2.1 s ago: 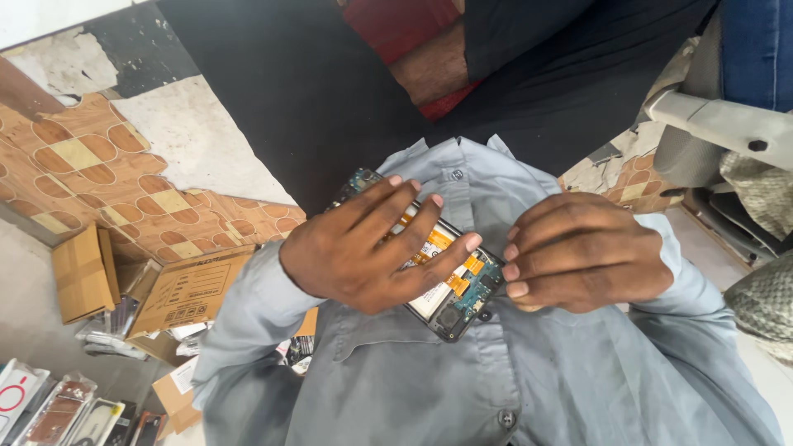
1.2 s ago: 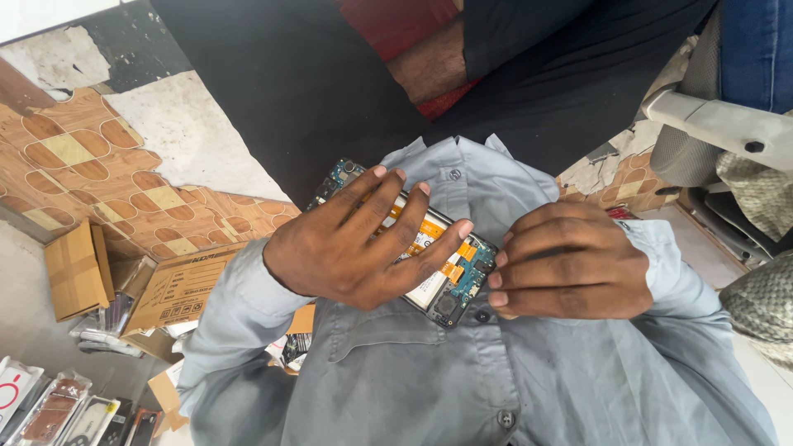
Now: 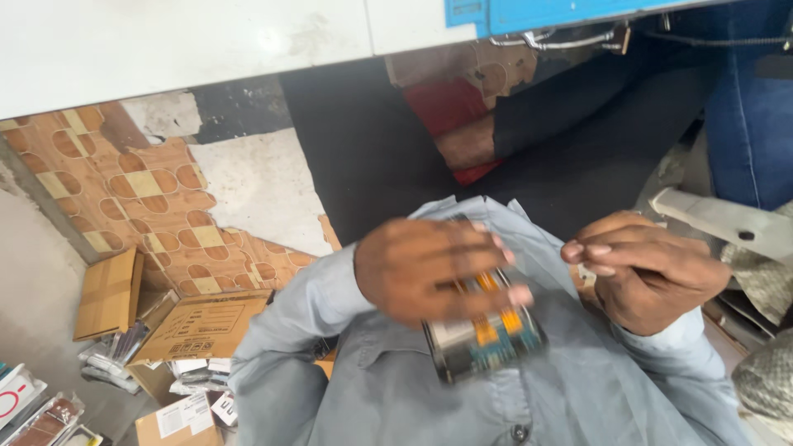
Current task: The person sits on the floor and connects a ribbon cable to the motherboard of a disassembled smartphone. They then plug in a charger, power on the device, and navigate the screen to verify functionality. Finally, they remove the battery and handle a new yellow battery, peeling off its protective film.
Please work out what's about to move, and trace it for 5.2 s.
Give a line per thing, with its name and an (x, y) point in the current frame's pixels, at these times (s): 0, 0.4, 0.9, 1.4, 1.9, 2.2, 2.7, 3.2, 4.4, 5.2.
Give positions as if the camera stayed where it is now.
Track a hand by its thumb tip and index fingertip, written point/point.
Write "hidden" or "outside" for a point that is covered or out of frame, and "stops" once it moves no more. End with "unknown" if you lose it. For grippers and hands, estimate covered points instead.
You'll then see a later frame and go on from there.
black smartphone with open back: (477, 304) (469, 271) (470, 267) (472, 265) (475, 274) (476, 278) (474, 273) (475, 265) (468, 283) (447, 276)
left hand: (494, 310)/(533, 291) (489, 286)/(514, 250) (491, 283)/(514, 243) (482, 273)/(511, 240) (487, 287)/(515, 256) (492, 290)/(514, 260) (491, 290)/(515, 253) (489, 275)/(517, 240) (484, 282)/(511, 264) (472, 279)/(496, 250)
right hand: (588, 251)/(591, 241) (522, 288)/(533, 294) (516, 294)/(523, 293) (529, 297)/(526, 290) (500, 307)/(521, 294) (506, 317)/(518, 304) (517, 302)/(538, 292) (517, 292)/(534, 283) (517, 321)/(531, 319) (521, 305)/(530, 312)

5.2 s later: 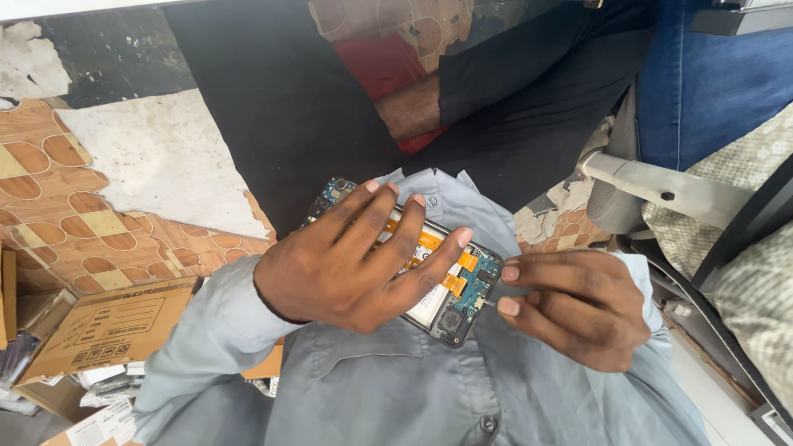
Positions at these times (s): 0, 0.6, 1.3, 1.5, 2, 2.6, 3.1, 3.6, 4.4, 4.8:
black smartphone with open back: (406, 263) (433, 267) (438, 272) (438, 273) (436, 267) (433, 270) (435, 270) (434, 267) (437, 260) (435, 259)
left hand: (438, 263)/(468, 224) (429, 267)/(480, 233) (453, 285)/(484, 248) (449, 287)/(483, 249) (450, 284)/(478, 242) (449, 284)/(478, 248) (449, 282)/(477, 248) (447, 280)/(479, 246) (447, 274)/(479, 235) (449, 275)/(479, 238)
right hand: (495, 286)/(510, 296) (478, 293)/(504, 286) (478, 311)/(496, 300) (476, 313)/(502, 299) (477, 308)/(493, 290) (478, 301)/(499, 288) (475, 307)/(496, 291) (481, 306)/(499, 294) (469, 299)/(499, 286) (468, 298)/(491, 288)

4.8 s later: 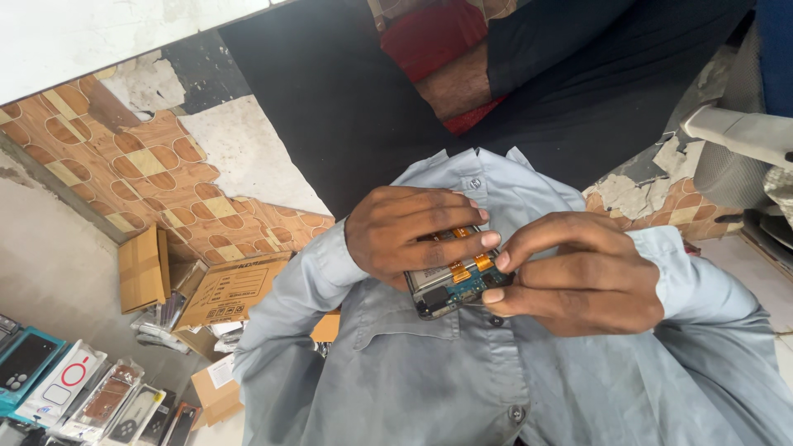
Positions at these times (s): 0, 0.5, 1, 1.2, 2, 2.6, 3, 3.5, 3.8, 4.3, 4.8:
black smartphone with open back: (450, 261) (465, 296) outside (457, 354) (483, 264) (482, 279) (490, 266) (499, 272) (486, 260) (440, 152) (449, 115)
braided charging cable: hidden hidden hidden hidden outside (726, 190) (739, 106) (706, 51) (721, 27) outside outside
left hand: (472, 274)/(494, 241) (479, 291)/(524, 272) outside (480, 344)/(532, 337) (500, 262)/(547, 238) (507, 279)/(542, 251) (502, 292)/(515, 264) (515, 284)/(524, 272) (503, 268)/(510, 255) (459, 147)/(473, 131) (460, 119)/(469, 104)
right hand: (481, 299)/(494, 294) (594, 160)/(594, 143) outside unknown

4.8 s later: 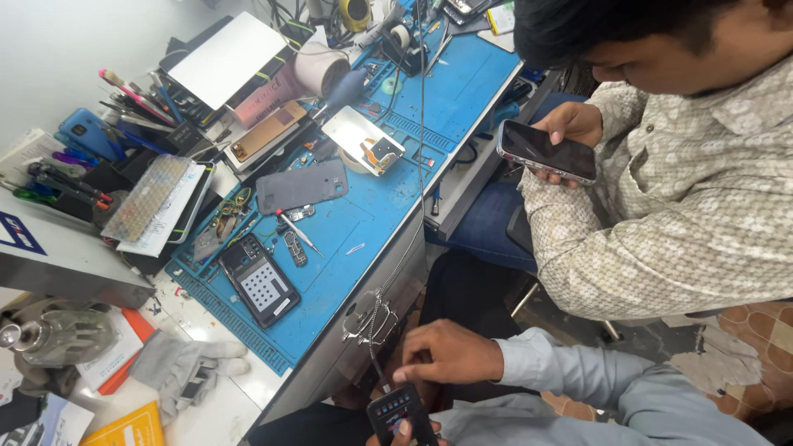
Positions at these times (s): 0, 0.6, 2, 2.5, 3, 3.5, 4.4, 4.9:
black smartphone with open back: (404, 421) (381, 404) (95, 138) outside outside outside (3, 203) (13, 212)
left hand: (403, 417)/(417, 407) (393, 407)/(376, 397) (2, 196)/(49, 122) outside outside outside outside outside/(1, 171)
right hand: (400, 382)/(410, 373) (400, 412)/(389, 394) (225, 174)/(201, 156) (44, 161)/(41, 142) (11, 177)/(15, 169) (41, 197)/(31, 172) (61, 185)/(63, 177) (80, 202)/(76, 193)

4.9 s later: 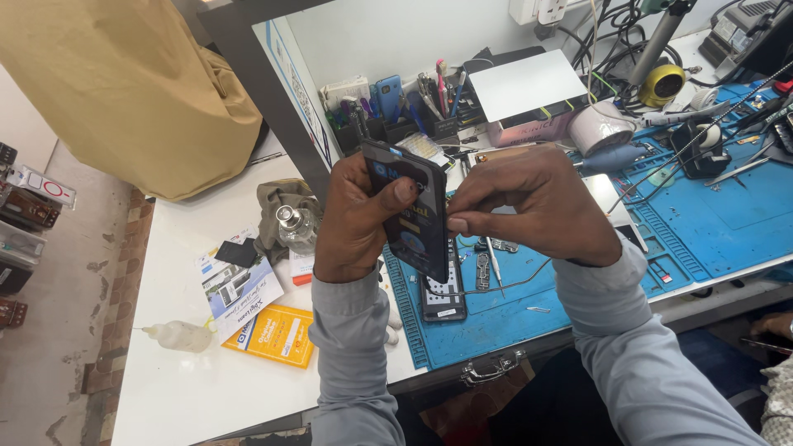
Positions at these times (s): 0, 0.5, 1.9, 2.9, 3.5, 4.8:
black smartphone with open back: (410, 211) (414, 217) (389, 171) (375, 154) (361, 154) (364, 158)
left hand: (409, 185)/(414, 173) (414, 192)/(418, 179) (379, 141)/(379, 130) (296, 139)/(392, 104) (281, 137)/(372, 95) (283, 143)/(383, 105)
right hand: (454, 229)/(453, 218) (457, 238)/(452, 219) (428, 199)/(422, 174) (428, 227)/(427, 188) (423, 235)/(402, 170) (438, 233)/(423, 224)

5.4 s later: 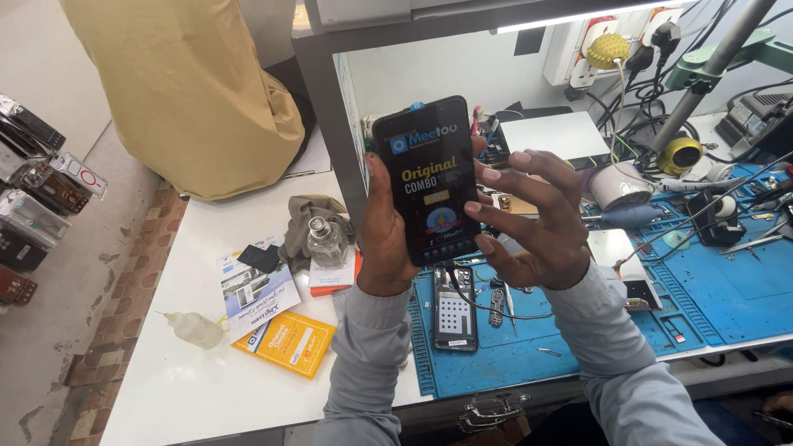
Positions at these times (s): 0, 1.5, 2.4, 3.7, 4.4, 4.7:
black smartphone with open back: (429, 181) (425, 181) (446, 190) (451, 188) (464, 193) (466, 194)
left hand: (361, 158)/(445, 127) (358, 163)/(443, 130) (383, 166)/(463, 135) (390, 155)/(475, 138) (407, 168)/(473, 149) (409, 171)/(471, 155)
right hand: (477, 235)/(472, 208) (487, 258)/(477, 250) (498, 240)/(486, 205) (532, 249)/(501, 249) (488, 251)/(465, 218) (500, 252)/(473, 219)

